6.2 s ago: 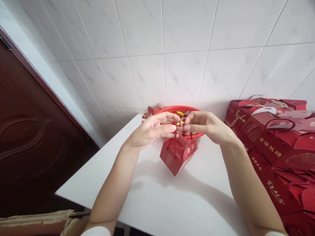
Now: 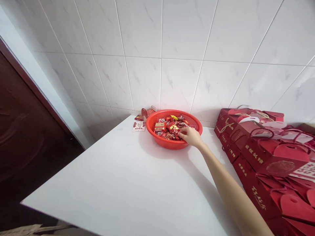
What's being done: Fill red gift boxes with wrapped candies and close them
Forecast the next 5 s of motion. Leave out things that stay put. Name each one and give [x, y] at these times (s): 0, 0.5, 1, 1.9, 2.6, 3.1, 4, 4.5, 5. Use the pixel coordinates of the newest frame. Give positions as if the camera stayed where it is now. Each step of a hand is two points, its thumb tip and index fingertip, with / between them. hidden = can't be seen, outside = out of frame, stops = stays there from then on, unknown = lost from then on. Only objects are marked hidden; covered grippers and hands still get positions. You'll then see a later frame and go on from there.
red gift box with cartoon wedding couple: hidden hidden [68, 210] [159, 153] [176, 171] [180, 172] stops
flat dark red box with gold lettering: hidden hidden [113, 150] [135, 138] stops
right hand: [179, 133]/[179, 137] [179, 133]/[179, 136] [180, 135]/[179, 138] [177, 152]/[180, 153] [174, 151]/[181, 156] [187, 137]/[185, 145] [177, 141]/[178, 135] [179, 136]/[179, 138] [181, 123]/[182, 124]

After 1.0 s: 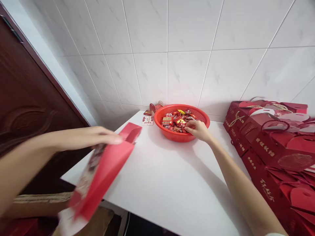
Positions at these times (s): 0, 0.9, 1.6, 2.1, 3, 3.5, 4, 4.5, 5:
red gift box with cartoon wedding couple: [96, 180] [166, 143] [181, 159] [185, 161] stops
flat dark red box with gold lettering: [125, 140] [144, 130] stops
left hand: [126, 137]/[125, 138] [154, 129]/[165, 146] [176, 139]/[178, 142] [177, 124]/[178, 127] [181, 138]/[179, 130] [182, 135]/[180, 133] unknown
right hand: [186, 128]/[186, 130] [182, 141]/[185, 142] [179, 140]/[186, 145] [192, 128]/[190, 136] [183, 134]/[185, 128] [186, 129]/[185, 130] [188, 116]/[188, 117] [183, 117]/[184, 116] [186, 118]/[187, 115]

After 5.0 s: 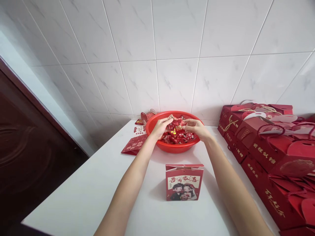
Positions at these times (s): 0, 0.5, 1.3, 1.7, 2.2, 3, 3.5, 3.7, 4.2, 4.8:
handful of wrapped candies: [182, 126] [179, 124] [181, 123] [182, 123] [184, 120] [185, 131] [190, 128] [190, 125] stops
left hand: [175, 119]/[176, 118] [176, 120]/[178, 121] [175, 126]/[178, 119] [174, 126]/[178, 120] [171, 134]/[178, 124] [173, 147]/[178, 141] [178, 135]/[182, 131] [178, 129]/[181, 128] [181, 125]/[181, 123] [180, 119]/[182, 121]
right hand: [181, 128]/[182, 124] [180, 130]/[180, 125] [181, 127]/[183, 124] [182, 128]/[184, 124] [184, 127]/[187, 124] [181, 140]/[184, 136] [187, 133]/[190, 130] [186, 131]/[189, 128] [184, 130]/[188, 127] [180, 131]/[184, 132]

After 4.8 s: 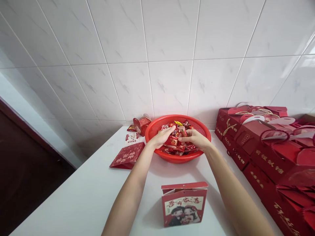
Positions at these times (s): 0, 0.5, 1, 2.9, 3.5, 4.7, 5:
handful of wrapped candies: [185, 132] [195, 125] [193, 125] [191, 125] [191, 125] [192, 125] [194, 124]
left hand: [177, 126]/[178, 127] [177, 156]/[181, 150] [178, 155]/[177, 153] unknown
right hand: [177, 140]/[182, 141] [187, 125]/[193, 129] [186, 129]/[188, 128] [186, 129]/[187, 129] [186, 129]/[187, 129] [187, 129]/[187, 128] [188, 128]/[189, 127]

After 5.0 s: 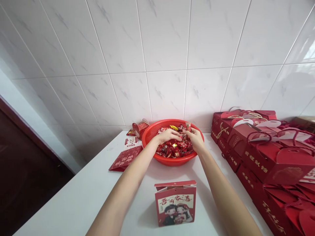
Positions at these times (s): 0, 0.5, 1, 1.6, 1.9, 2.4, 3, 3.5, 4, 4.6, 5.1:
left hand: [182, 142]/[182, 140] [180, 135]/[183, 131] [180, 138]/[183, 130] [182, 135]/[181, 130] [180, 132]/[180, 127] [169, 139]/[168, 138] [171, 146]/[171, 141] [176, 137]/[177, 131] [178, 135]/[180, 127] [177, 127]/[178, 128] [175, 130]/[175, 123]

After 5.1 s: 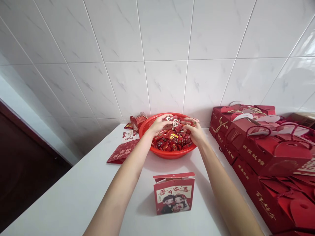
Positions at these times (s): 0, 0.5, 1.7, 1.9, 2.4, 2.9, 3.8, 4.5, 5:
handful of wrapped candies: [192, 123] [187, 123] [192, 122] [191, 122] [191, 122] [191, 122] [186, 124] stops
left hand: [174, 123]/[174, 117] [176, 125]/[175, 118] [162, 153]/[166, 144] [165, 153]/[164, 148] [166, 155]/[164, 148] [172, 134]/[171, 133] [176, 133]/[174, 134] [165, 136]/[168, 137] [166, 143]/[169, 138]
right hand: [183, 129]/[183, 121] [176, 127]/[178, 126] [183, 124]/[185, 123] [184, 124]/[185, 123] [183, 123]/[185, 123] [183, 124]/[184, 124] [177, 128]/[179, 126] [179, 126]/[181, 123] [179, 126]/[181, 123]

